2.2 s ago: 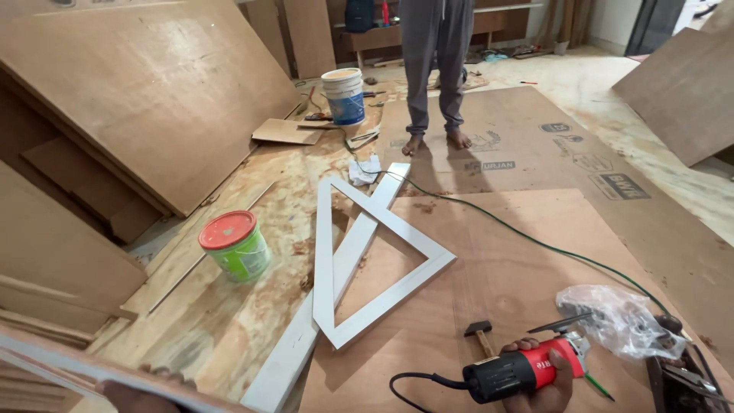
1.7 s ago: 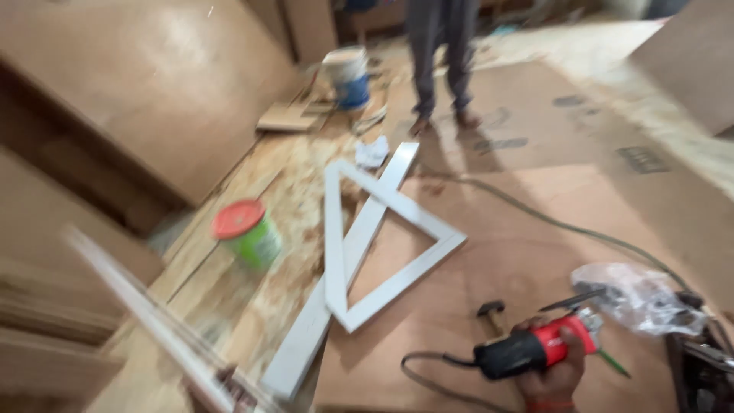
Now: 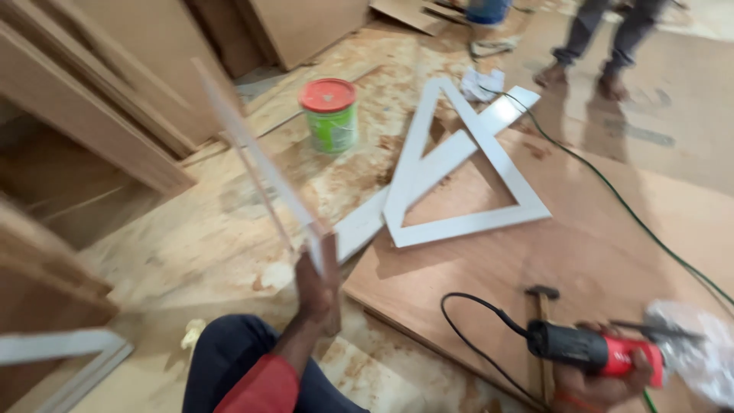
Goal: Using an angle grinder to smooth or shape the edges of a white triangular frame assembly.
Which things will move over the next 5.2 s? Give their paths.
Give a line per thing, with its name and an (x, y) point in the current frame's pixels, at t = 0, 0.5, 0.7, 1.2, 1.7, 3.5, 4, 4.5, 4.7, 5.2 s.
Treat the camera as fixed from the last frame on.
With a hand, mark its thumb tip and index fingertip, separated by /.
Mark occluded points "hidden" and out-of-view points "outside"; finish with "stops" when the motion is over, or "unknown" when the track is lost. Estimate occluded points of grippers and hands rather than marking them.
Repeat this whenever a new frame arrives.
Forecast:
white triangular frame: (264, 172) (299, 149) (294, 149) (289, 144) (297, 148) hidden hidden (308, 162) (317, 162) (350, 132)
red and black angle grinder: (602, 352) (598, 354) (596, 355) (592, 358) (594, 354) (581, 345) (579, 353) (582, 355) stops
left hand: (315, 249)/(329, 241) (346, 232)/(359, 237) (347, 228)/(358, 231) (353, 226)/(362, 236) (346, 231)/(362, 239) unknown

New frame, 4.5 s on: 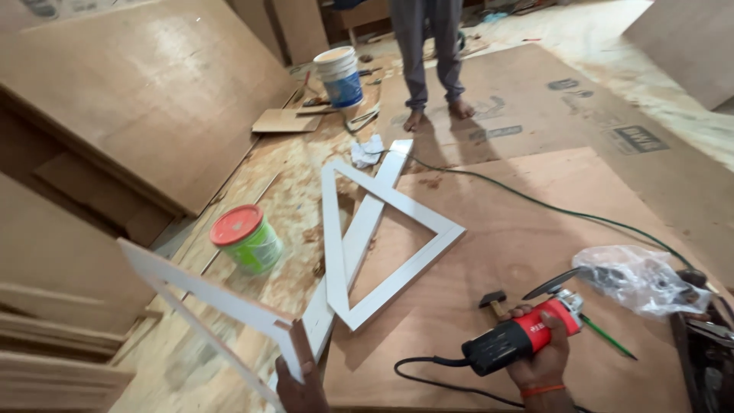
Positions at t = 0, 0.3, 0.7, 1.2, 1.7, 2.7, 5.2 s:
white triangular frame: (212, 295) (214, 294) (235, 252) (276, 267) (259, 226) (262, 238) (262, 238)
red and black angle grinder: (525, 334) (523, 335) (525, 339) (528, 334) (547, 324) (514, 315) (522, 332)
left hand: (314, 388)/(295, 380) (330, 364)/(304, 357) (323, 357)/(291, 343) (290, 355)/(269, 341) (280, 322)/(266, 298) (367, 358)/(368, 340) outside/(255, 408)
right hand: (543, 316)/(530, 310) (544, 317)/(527, 312) (546, 319)/(530, 313) (550, 315)/(535, 308) (572, 311)/(555, 305) (536, 306)/(529, 302) (544, 314)/(528, 306)

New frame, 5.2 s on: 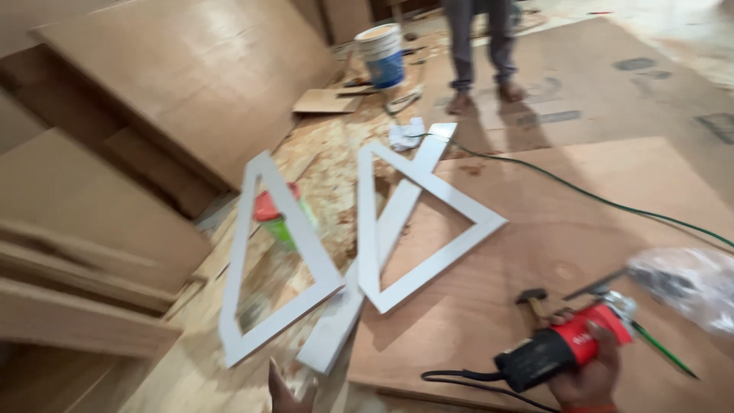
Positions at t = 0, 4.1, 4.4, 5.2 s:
red and black angle grinder: (564, 343) outside (385, 410) (379, 398)
left hand: (316, 405)/(273, 385) outside outside outside

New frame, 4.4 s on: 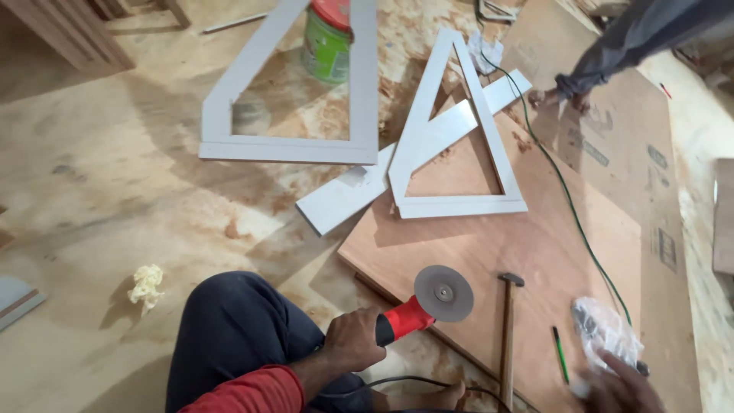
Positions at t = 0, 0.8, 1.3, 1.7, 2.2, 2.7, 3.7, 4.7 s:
red and black angle grinder: (411, 315) (399, 302) (401, 313) (422, 307) (451, 297) (484, 267) (540, 274) (540, 274)
small white laminate chip: hidden (383, 226) (382, 254) (464, 297) (542, 283) (551, 281) (448, 214) hidden
left hand: (378, 347)/(376, 322) (382, 337)/(373, 312) (411, 343)/(406, 319) unknown
right hand: (571, 365)/(577, 336) (404, 236)/(401, 231) (411, 270)/(408, 261) (487, 302)/(485, 295) (548, 286)/(553, 273) (559, 287)/(562, 275) (505, 293)/(503, 285) (493, 338)/(491, 316)

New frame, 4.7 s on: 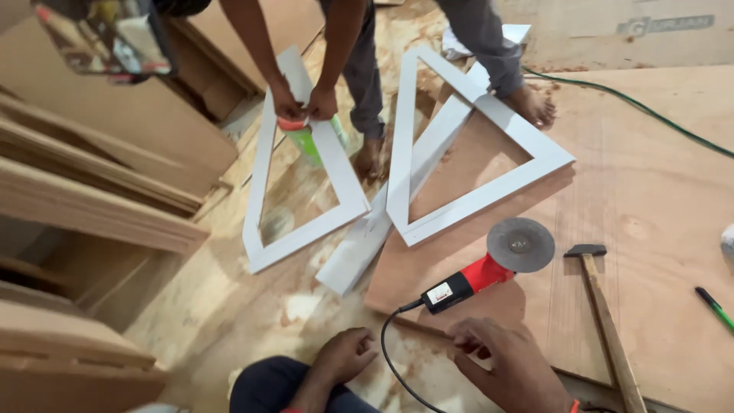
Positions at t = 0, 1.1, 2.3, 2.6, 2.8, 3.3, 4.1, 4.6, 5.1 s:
right hand: (457, 358)/(455, 333) (458, 402)/(450, 359) (458, 402)/(449, 358) (458, 403)/(448, 359) (457, 403)/(448, 359) (457, 402)/(447, 358) (457, 403)/(446, 359) (456, 403)/(446, 359) (458, 393)/(444, 352)

